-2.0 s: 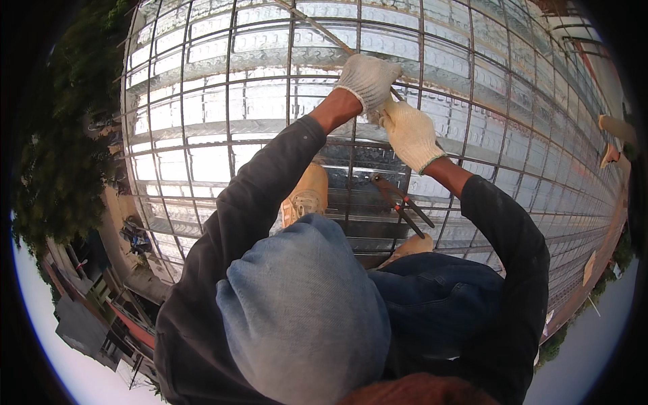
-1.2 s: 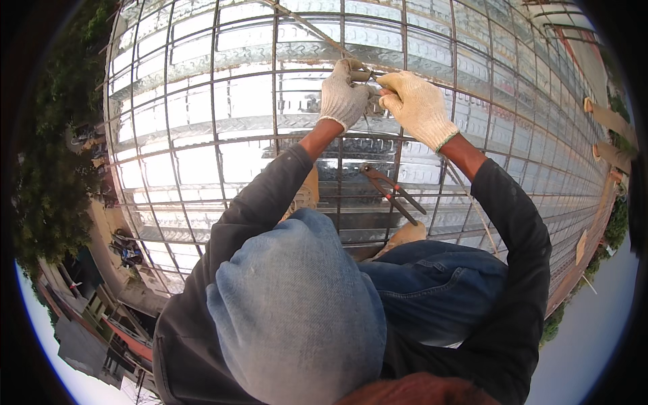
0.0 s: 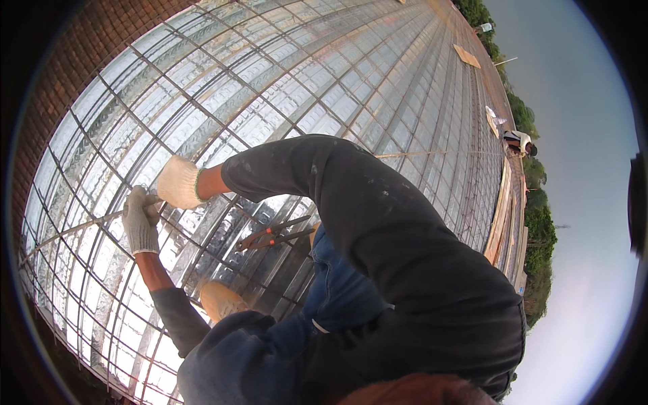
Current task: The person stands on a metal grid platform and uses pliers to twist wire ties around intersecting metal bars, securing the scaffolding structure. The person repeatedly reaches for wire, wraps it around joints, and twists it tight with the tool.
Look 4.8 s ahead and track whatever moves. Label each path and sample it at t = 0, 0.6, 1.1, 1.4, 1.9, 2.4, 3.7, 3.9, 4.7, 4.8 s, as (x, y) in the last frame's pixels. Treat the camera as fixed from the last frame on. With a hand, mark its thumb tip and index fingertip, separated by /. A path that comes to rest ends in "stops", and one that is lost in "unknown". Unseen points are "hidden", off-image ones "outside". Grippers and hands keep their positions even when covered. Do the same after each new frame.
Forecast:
pliers with orange and black handles: (271, 236) (271, 236) (271, 236) (271, 235) (266, 231) (254, 233) (170, 172) (184, 173) (176, 177) (175, 177)
short thin tie wire: (157, 199) (171, 192) hidden hidden hidden hidden hidden hidden hidden hidden
left hand: (136, 186)/(141, 190) (145, 230)/(136, 230) (132, 305)/(122, 314) (140, 297)/(141, 307) (139, 296)/(141, 308) (138, 295)/(140, 305) (142, 294)/(140, 306) stops
right hand: (177, 201)/(180, 192) (170, 193)/(187, 188) (287, 224)/(280, 206) (297, 236)/(278, 211) (298, 230)/(277, 218) (279, 232)/(275, 220) (188, 133)/(186, 134) (208, 141)/(207, 138) (195, 148)/(198, 141) (191, 147)/(194, 139)

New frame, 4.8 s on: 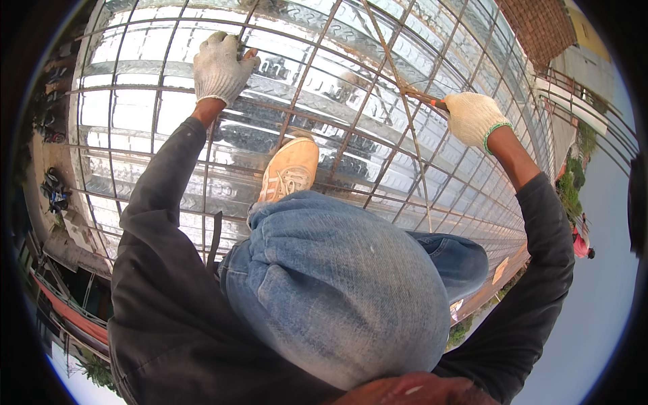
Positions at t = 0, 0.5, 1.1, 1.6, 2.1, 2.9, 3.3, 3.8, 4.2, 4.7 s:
right hand: (456, 117)/(457, 113) (459, 133)/(461, 121) (456, 121)/(462, 121) (453, 111)/(459, 110) (469, 129)/(463, 108) (463, 104)/(466, 99) (466, 105)/(467, 97) (460, 116)/(462, 125) (462, 131)/(465, 125) (452, 117)/(465, 126)

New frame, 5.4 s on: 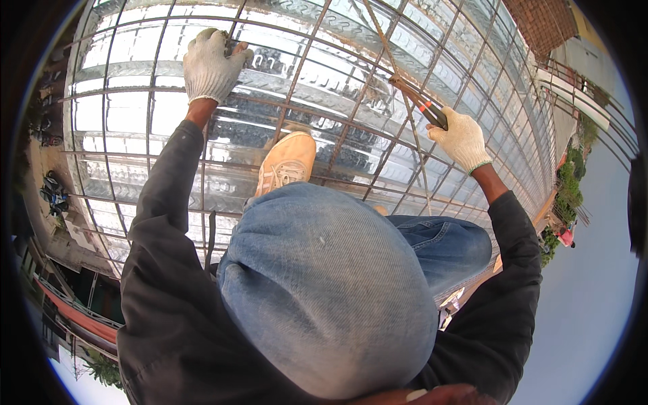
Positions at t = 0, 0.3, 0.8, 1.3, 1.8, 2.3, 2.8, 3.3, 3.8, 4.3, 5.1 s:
pliers with orange and black handles: (419, 102) (422, 101) (400, 133) (357, 144) (379, 151) stops
short thin tie wire: hidden hidden hidden (328, 84) (394, 107) (411, 92) (384, 57) (373, 47) (382, 53) stops
left hand: (251, 50)/(225, 46) (247, 50)/(222, 49) (316, 85)/(303, 67) (334, 97)/(330, 99) (398, 114)/(395, 110) (408, 114)/(403, 94) (354, 46)/(344, 33) (365, 46)/(357, 38) (376, 53)/(374, 43) (378, 46)/(376, 42) (382, 57)/(374, 43)
right hand: (430, 129)/(445, 123) (426, 128)/(439, 124) (397, 163)/(404, 158) (364, 169)/(355, 153) (396, 150)/(394, 128) (425, 117)/(414, 106) (398, 63)/(396, 59) (386, 55)/(380, 51) (392, 57)/(380, 59) (390, 52)/(377, 52) (382, 60)/(381, 58)

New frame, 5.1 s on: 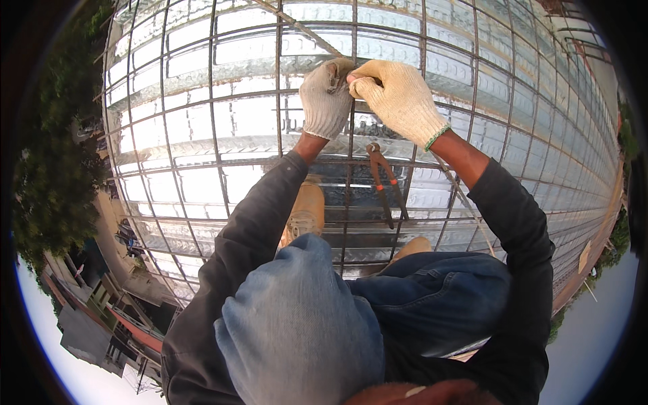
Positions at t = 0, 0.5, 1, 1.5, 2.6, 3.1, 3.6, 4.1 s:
short thin tie wire: (349, 76) (348, 67) (354, 69) (350, 67) (358, 29) (361, 60) hidden hidden
left hand: (359, 77)/(347, 65) (353, 72)/(344, 61) (348, 73)/(338, 60) (347, 67)/(344, 59) (361, 35)/(363, 25) (180, 93)/(154, 92) (176, 97)/(169, 95) (173, 97)/(178, 91)
right hand: (349, 83)/(355, 80) (356, 70)/(354, 60) (367, 68)/(355, 61) (371, 81)/(359, 70) (370, 61)/(372, 59) (369, 65)/(375, 61) (377, 82)/(387, 52) (392, 202)/(409, 162)

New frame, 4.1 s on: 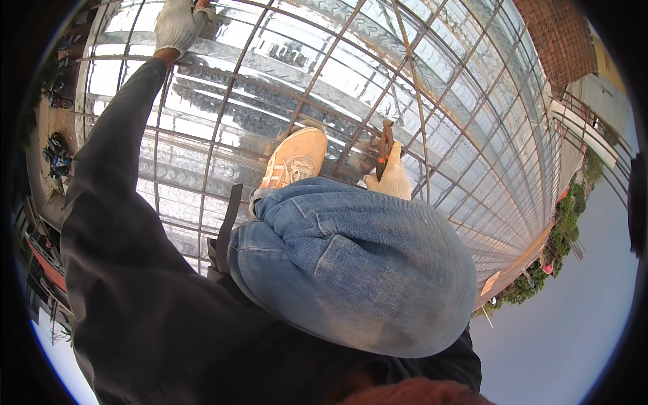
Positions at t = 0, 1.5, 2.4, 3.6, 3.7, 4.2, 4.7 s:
pliers with orange and black handles: (385, 153) (449, 60) (453, 70) (451, 79) (450, 80) (454, 78) (456, 68)
left hand: outside outside outside outside outside outside (220, 2)/outside
right hand: (372, 173)/(399, 145) (474, 73)/(474, 67) (475, 99)/(481, 95) (469, 104)/(477, 104) (469, 107)/(478, 98) (488, 112)/(488, 100) (490, 81)/(486, 66)

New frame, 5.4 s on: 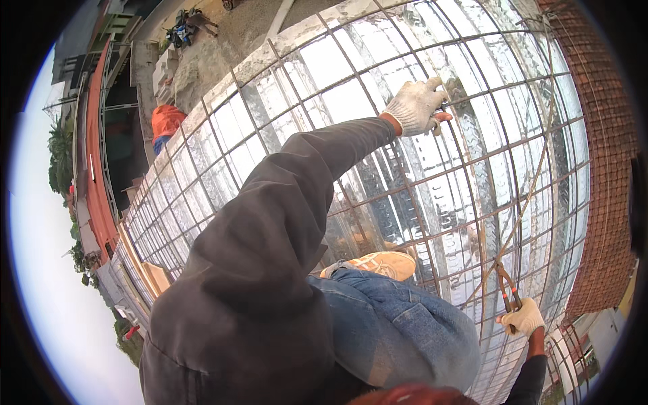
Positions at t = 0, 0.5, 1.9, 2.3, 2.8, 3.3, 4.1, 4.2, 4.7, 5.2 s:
pliers with orange and black handles: (508, 292) (515, 274) (507, 288) (514, 274) (512, 290) (497, 306) (408, 339) (407, 340) (403, 343) (399, 345)
left hand: (444, 121)/(441, 99) (439, 116)/(432, 94) (408, 91)/(416, 76) (405, 90)/(417, 78) (400, 89)/(405, 67) (414, 88)/(421, 70) (438, 328)/(437, 314) (434, 340)/(432, 324) (423, 343)/(421, 336) (429, 343)/(427, 335)
right hand: (505, 318)/(511, 313) (525, 294)/(533, 278) (503, 318)/(507, 311) (519, 290)/(529, 283) (506, 298)/(501, 309) (480, 319)/(478, 327) (393, 344)/(394, 341) (393, 344)/(395, 342) (387, 352)/(395, 342) (381, 356)/(388, 347)

